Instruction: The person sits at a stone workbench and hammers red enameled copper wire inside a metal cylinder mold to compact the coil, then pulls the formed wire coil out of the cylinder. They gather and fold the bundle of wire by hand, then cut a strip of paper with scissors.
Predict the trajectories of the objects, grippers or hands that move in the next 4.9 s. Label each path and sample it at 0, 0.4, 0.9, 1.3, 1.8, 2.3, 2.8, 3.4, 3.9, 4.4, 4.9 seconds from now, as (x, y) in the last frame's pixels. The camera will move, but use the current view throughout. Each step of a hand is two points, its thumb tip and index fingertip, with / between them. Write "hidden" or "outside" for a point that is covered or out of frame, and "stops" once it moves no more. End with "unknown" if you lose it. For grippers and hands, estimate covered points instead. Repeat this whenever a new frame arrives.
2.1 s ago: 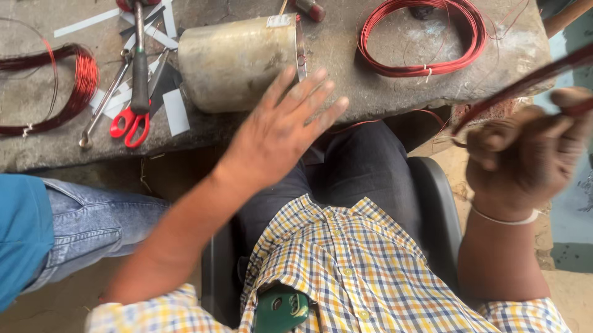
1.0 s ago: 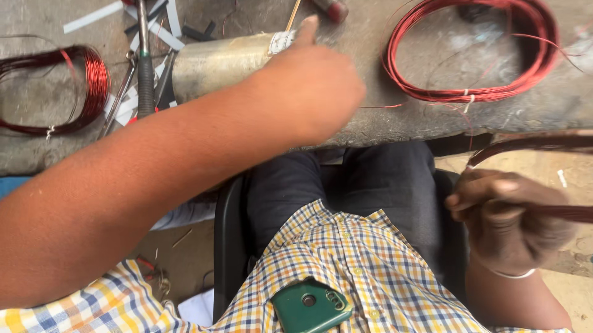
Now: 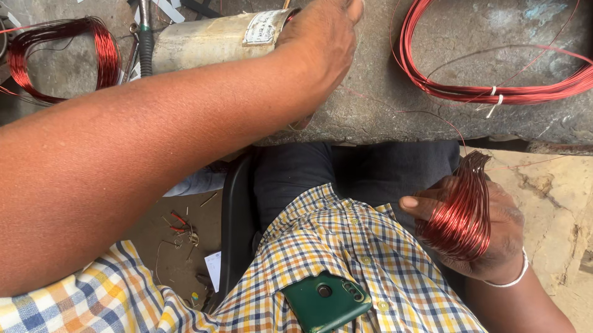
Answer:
metal cylinder with white label: (222, 43) (219, 42) (215, 42) (210, 45) (208, 48) (183, 37) (187, 35) (245, 107) (236, 110) (238, 115) (235, 108)
tied red copper wire coil: (461, 208) (459, 207) (420, 199) (380, 171) (421, 80) (405, 77) (400, 91) (379, 71) (381, 59) (386, 76) (377, 73)
left hand: (283, 123)/(309, 46) (272, 111)/(300, 51) (286, 94)/(291, 64) (344, 91)/(339, 85) (305, 91)/(317, 58) (311, 92)/(317, 60) (316, 78)/(315, 56) (167, 91)/(178, 86) (178, 120)/(199, 97) (180, 113)/(197, 91) (193, 115)/(191, 88)
right hand: (401, 220)/(406, 196) (397, 219)/(407, 207) (403, 225)/(398, 211) (380, 210)/(355, 184) (365, 135)/(350, 109) (343, 142)/(327, 116) (337, 147)/(330, 126) (318, 136)/(304, 101) (315, 135)/(304, 107) (321, 148)/(312, 126) (304, 139)/(296, 120)

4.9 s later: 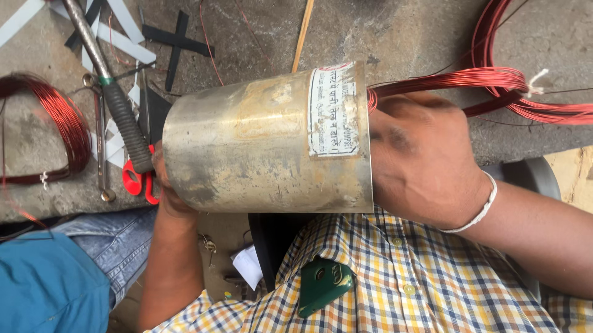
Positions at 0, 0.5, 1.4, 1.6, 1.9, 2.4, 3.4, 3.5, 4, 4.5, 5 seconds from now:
metal cylinder with white label: (269, 143) (273, 139) (254, 142) (257, 144) (257, 142) (258, 143) (254, 142) (253, 146) (250, 141) (247, 139) (256, 152)
tied red copper wire coil: (449, 81) (449, 84) (419, 91) (416, 93) (413, 97) (402, 103) (372, 99) (372, 98) (358, 90) (349, 93) (360, 110)
left hand: (211, 154)/(197, 123) (215, 144)/(210, 123) (169, 127)/(195, 110) (172, 128)/(195, 110) (171, 130)/(191, 115) (162, 146)/(194, 119) (150, 140)/(173, 118) (149, 145)/(176, 123) (144, 143)/(171, 117) (158, 129)/(193, 107) (149, 146)/(189, 127)
right hand: (366, 167)/(354, 149) (361, 170)/(339, 143) (364, 163)/(338, 135) (366, 167)/(351, 148) (371, 169)/(351, 144) (380, 153)/(366, 145) (374, 142)/(350, 136) (374, 146)/(347, 135) (348, 144)/(328, 123) (347, 148)/(324, 128) (372, 159)/(363, 159)

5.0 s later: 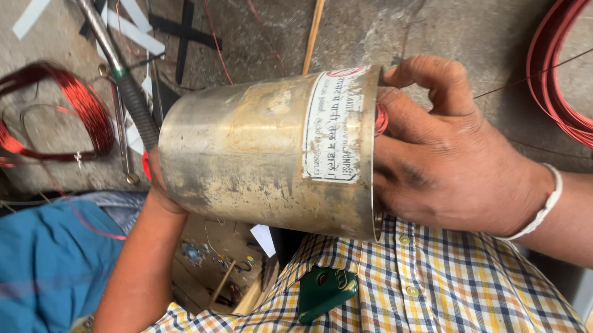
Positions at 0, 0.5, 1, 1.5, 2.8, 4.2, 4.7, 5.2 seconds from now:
metal cylinder with white label: (271, 150) (282, 158) (287, 156) (285, 156) (279, 137) (286, 140) stops
tied red copper wire coil: (381, 118) (393, 130) (390, 126) (384, 127) (377, 87) (370, 96) (371, 97) (374, 106)
left hand: (169, 136)/(208, 115) (179, 136)/(218, 117) (172, 140)/(215, 120) (158, 127)/(209, 105) (249, 157)/(250, 112) (198, 128)/(198, 109) (216, 139)/(213, 107) (194, 121)/(215, 102)
right hand: (390, 173)/(379, 173) (399, 171)/(386, 166) (381, 176)/(378, 162) (389, 176)/(375, 164) (396, 153)/(371, 131) (405, 161)/(362, 146) (399, 165)/(365, 151) (404, 162)/(364, 148)

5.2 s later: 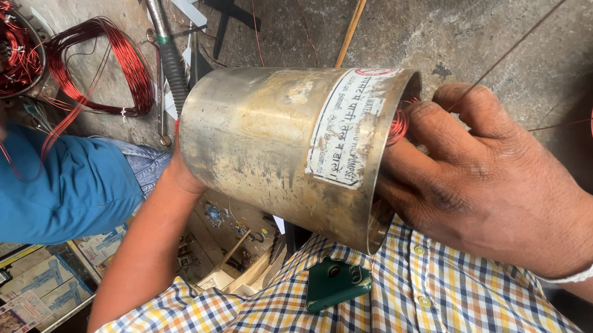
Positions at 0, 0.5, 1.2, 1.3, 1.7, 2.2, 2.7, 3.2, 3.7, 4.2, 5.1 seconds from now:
metal cylinder with white label: (295, 148) (296, 148) (309, 128) (315, 127) (305, 140) stops
tied red copper wire coil: (398, 125) (404, 125) (432, 76) (446, 62) (236, 118) stops
red-handled scissors: (177, 125) (177, 125) (177, 125) (177, 125) (177, 125) (177, 125) (177, 125) (219, 100) (236, 185) (265, 193) (304, 200)
white paper piece: hidden hidden hidden hidden (230, 123) (232, 120) (194, 47) (250, 86) (218, 133) (260, 157) (213, 145)
left hand: (219, 107)/(242, 90) (245, 137)/(252, 104) (257, 131)/(258, 113) (249, 123)/(256, 106) (239, 143)/(226, 118) (233, 127)/(224, 119) (188, 57)/(180, 52) (247, 87)/(237, 78) (213, 136)/(206, 119) (253, 157)/(255, 150) (238, 164)/(204, 136)
right hand: (417, 191)/(378, 168) (422, 196)/(381, 170) (429, 174)/(401, 143) (437, 167)/(417, 142) (479, 201)/(447, 187) (345, 218)/(327, 208) (369, 225)/(356, 211) (359, 227)/(347, 212) (340, 203)/(329, 192) (312, 194)/(294, 185) (322, 238)/(320, 192)

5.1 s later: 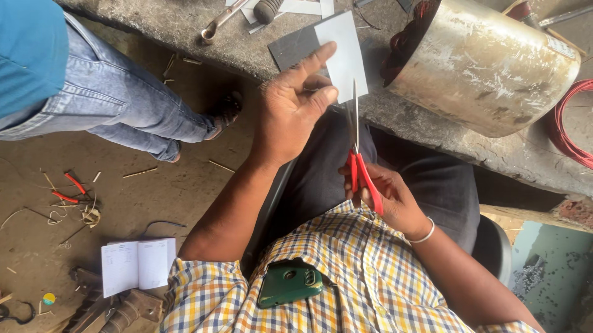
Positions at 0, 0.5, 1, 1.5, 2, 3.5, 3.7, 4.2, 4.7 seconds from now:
red-handled scissors: (358, 157) (360, 146) (358, 144) (358, 138) (354, 116) (317, 64) stops
white paper piece: (343, 57) (354, 61) (353, 60) (354, 66) (355, 52) (320, 47) stops
narrow white paper strip: hidden hidden hidden hidden (338, 58) (341, 145) (386, 161) (417, 190) (435, 195)
left hand: (335, 92)/(332, 47) (342, 87)/(342, 39) (341, 86)/(341, 37) (341, 86)/(339, 35) (340, 79)/(329, 22) (340, 154)/(345, 133) (374, 172)/(379, 148) (417, 194)/(421, 186) (443, 202)/(445, 195)
right hand: (364, 198)/(342, 170) (361, 183)/(345, 163) (357, 179)/(344, 167) (357, 174)/(341, 160) (353, 147)/(338, 138) (355, 158)/(357, 145) (388, 179)/(394, 153) (415, 198)/(429, 185) (441, 201)/(456, 193)

